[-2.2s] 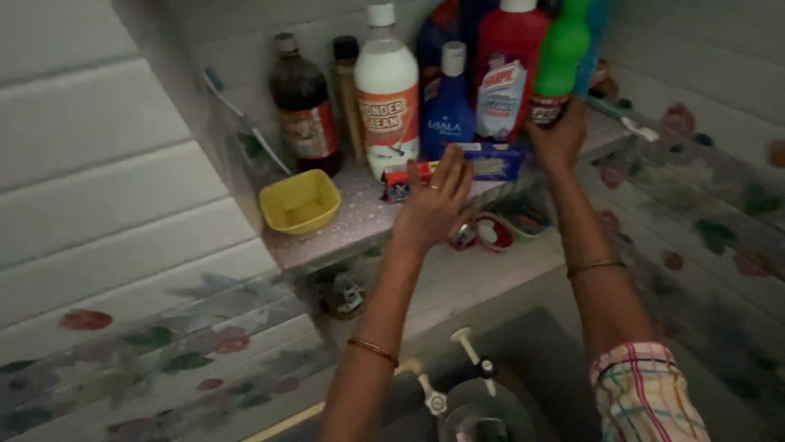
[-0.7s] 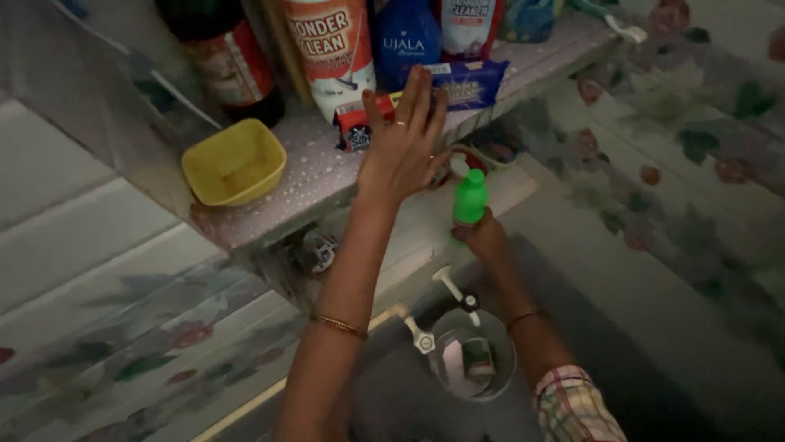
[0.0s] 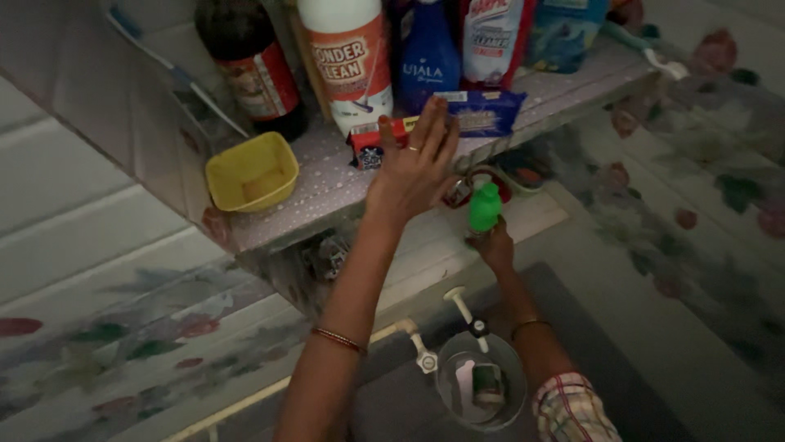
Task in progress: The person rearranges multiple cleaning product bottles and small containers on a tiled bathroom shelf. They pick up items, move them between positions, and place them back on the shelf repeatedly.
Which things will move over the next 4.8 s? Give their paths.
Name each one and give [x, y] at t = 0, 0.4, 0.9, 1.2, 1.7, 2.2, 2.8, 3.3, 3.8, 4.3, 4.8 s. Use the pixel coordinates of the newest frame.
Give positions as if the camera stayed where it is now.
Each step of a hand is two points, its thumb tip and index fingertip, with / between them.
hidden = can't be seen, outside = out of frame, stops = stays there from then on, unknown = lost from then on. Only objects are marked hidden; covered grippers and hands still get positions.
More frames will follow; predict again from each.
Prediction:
red Harpic bottle: [493, 37] [493, 37] outside [514, 10] [662, 58] [485, 240] [443, 230] stops
red soap packet: [380, 142] [380, 142] [380, 142] [380, 142] [380, 142] [380, 142] [380, 142] [400, 139] [457, 128] [458, 138] [441, 270]
blue soap packet: [483, 114] [483, 114] [483, 114] [483, 114] [483, 114] [483, 114] [483, 114] [483, 114] [483, 114] [500, 126] [449, 249]
left hand: [457, 177]/[450, 118] [458, 180]/[452, 123] [459, 181]/[449, 121] [458, 178]/[451, 123] [459, 175]/[451, 120] [455, 173]/[447, 117] [461, 168]/[451, 118] [458, 146]/[429, 106] [488, 156]/[483, 109] [483, 148]/[499, 88] [467, 267]/[432, 218]
right hand: [466, 240]/[496, 212] [540, 175]/[550, 159] [480, 49]/[519, 9] [489, 51]/[525, 14] [580, 86]/[624, 51] [466, 258]/[479, 228] [436, 251]/[448, 223] [480, 311]/[512, 288] [518, 337]/[559, 319] [505, 215]/[533, 182] [475, 173]/[490, 116]

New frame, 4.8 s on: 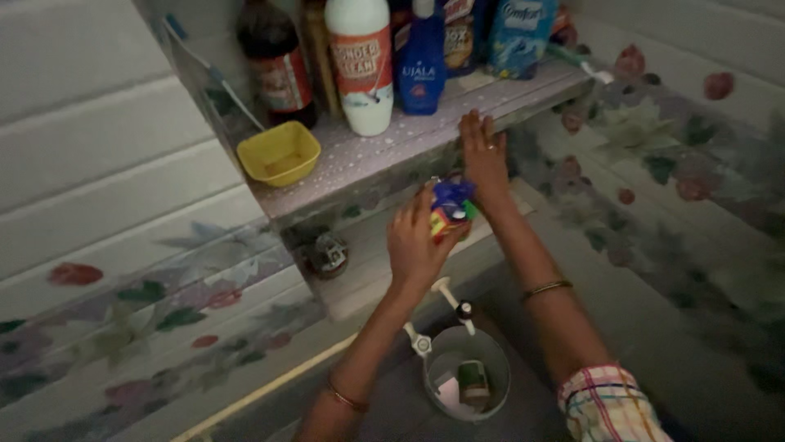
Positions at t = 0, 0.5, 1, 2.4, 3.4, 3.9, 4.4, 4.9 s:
red soap packet: [443, 222] [391, 267] [404, 258] stops
blue soap packet: [451, 196] [403, 272] hidden hidden hidden hidden hidden hidden
blue Ujala bottle: [422, 64] [422, 64] [422, 64] [422, 64] [493, 92] [425, 228] hidden hidden
left hand: [460, 228]/[429, 189] [391, 245]/[385, 248] [412, 238]/[401, 248] [439, 150]/[407, 89] [441, 154]/[408, 99] [440, 149]/[411, 101] [439, 153]/[412, 106] [439, 157]/[413, 107]
right hand: [454, 165]/[465, 115] [463, 183]/[464, 119] [465, 186]/[465, 121] [470, 129]/[479, 119] [478, 123]/[505, 91] [422, 250]/[437, 222] [361, 237]/[370, 224] [366, 233]/[368, 226]

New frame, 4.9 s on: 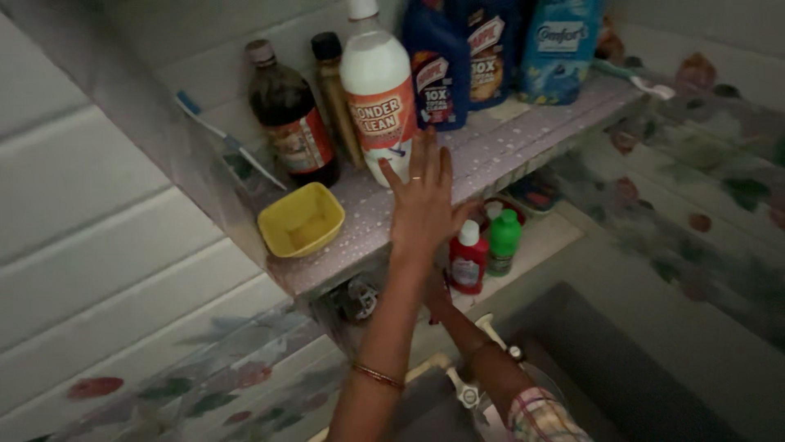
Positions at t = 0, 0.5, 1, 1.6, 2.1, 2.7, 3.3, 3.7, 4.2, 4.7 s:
light blue Comfort bottle: [558, 47] [558, 47] [558, 47] [580, 12] [604, 47] [727, 135] [585, 207] [546, 216] [554, 211] [554, 211]
left hand: [476, 202]/[443, 149] [471, 194]/[445, 151] [527, 169]/[492, 113] [528, 176]/[491, 109] [526, 175]/[488, 112] [527, 175]/[487, 111] [524, 180]/[487, 116] [523, 179]/[486, 115] [521, 183]/[485, 118] [509, 162]/[489, 115]
right hand: [398, 272]/[400, 263] [482, 252]/[478, 241] [536, 192]/[540, 174] [546, 73]/[606, 20] [550, 112]/[584, 73] [599, 173]/[623, 151] [559, 238]/[598, 203] [525, 250]/[551, 227] [534, 237]/[583, 206] [528, 113]/[540, 89]

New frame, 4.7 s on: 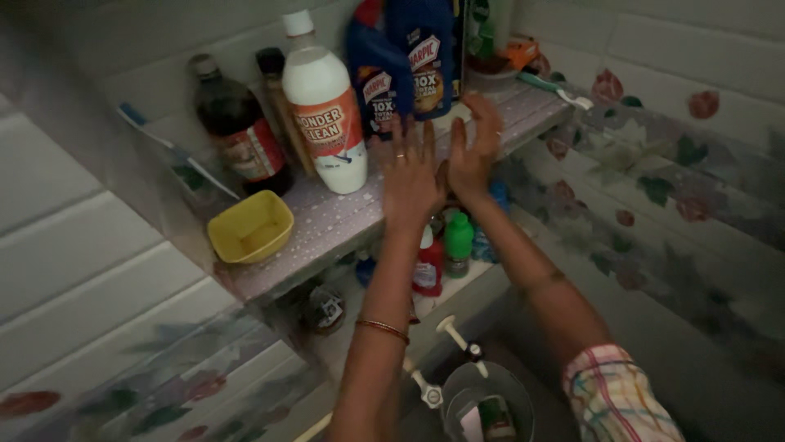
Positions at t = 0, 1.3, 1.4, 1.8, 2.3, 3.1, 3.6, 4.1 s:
white Wonder Clean bottle: [324, 110] [327, 107] [337, 119] [377, 148] [401, 291] [359, 286] [358, 265] [352, 271]
left hand: [448, 167]/[426, 124] [371, 132]/[279, 98] [379, 145]/[285, 105] [418, 192]/[336, 135] [428, 300]/[372, 266] [379, 288]/[350, 279] [374, 265]/[350, 253] [425, 286]/[409, 265]
right hand: [460, 121]/[468, 99] [426, 132]/[436, 108] [425, 133]/[432, 110] [425, 139]/[433, 112] [421, 133]/[434, 104] stops

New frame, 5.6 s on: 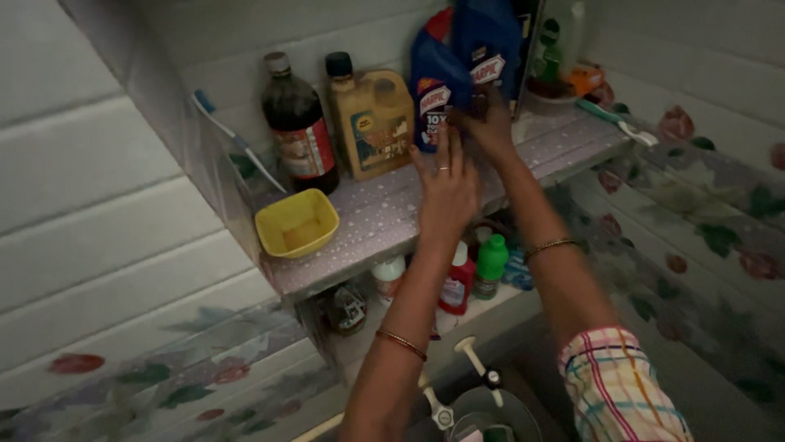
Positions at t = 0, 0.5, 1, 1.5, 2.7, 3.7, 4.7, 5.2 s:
small blue Harpic bottle: [438, 88] [468, 104] [506, 144] [480, 204] [369, 314] stops
large blue Harpic bottle: [489, 55] [489, 55] [489, 55] [489, 55] [489, 55] [489, 55] [476, 79] [481, 82]
left hand: [473, 170]/[458, 159] [474, 170]/[456, 145] [501, 185]/[461, 134] [467, 224]/[450, 204] [360, 344]/[347, 326] [473, 183]/[450, 149] [494, 190]/[461, 148] [488, 183]/[454, 150]
right hand: [452, 114]/[468, 91] [467, 128]/[502, 99] [508, 168]/[522, 131] [483, 223]/[486, 193] [465, 253]/[471, 184] [481, 249]/[477, 191] [467, 113]/[502, 94] [457, 113]/[493, 80]

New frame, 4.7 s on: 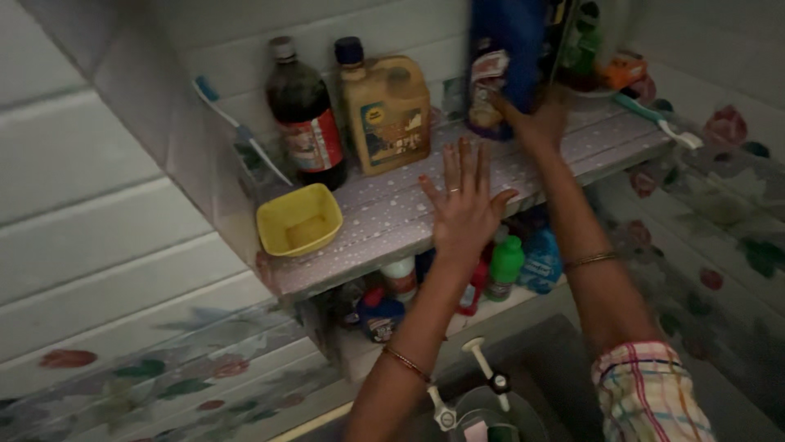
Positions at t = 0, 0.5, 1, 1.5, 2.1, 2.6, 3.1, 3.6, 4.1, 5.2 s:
large blue Harpic bottle: [503, 68] [509, 72] [550, 119] [557, 136] [583, 253] [610, 271] [582, 240] [576, 223] [589, 236] [589, 236]
gold jug with black cap: [386, 112] [386, 112] [386, 112] [386, 112] [386, 112] [386, 112] [386, 112] [386, 112] [386, 112] [416, 95]
left hand: [516, 191]/[482, 144] [510, 183]/[475, 146] [524, 200]/[476, 142] [521, 223]/[473, 144] [519, 218]/[474, 146] [513, 213]/[475, 149] [515, 215]/[470, 153] [514, 214]/[469, 157] [516, 212]/[476, 157] [537, 219]/[479, 156]
right hand: [491, 103]/[532, 83] [481, 104]/[523, 68] [512, 164]/[533, 104] [521, 168]/[550, 126] [558, 283]/[581, 254] [587, 288]/[624, 270] [568, 262]/[577, 233] [565, 249]/[582, 226] [547, 187]/[560, 166] [385, 124]/[475, 49]

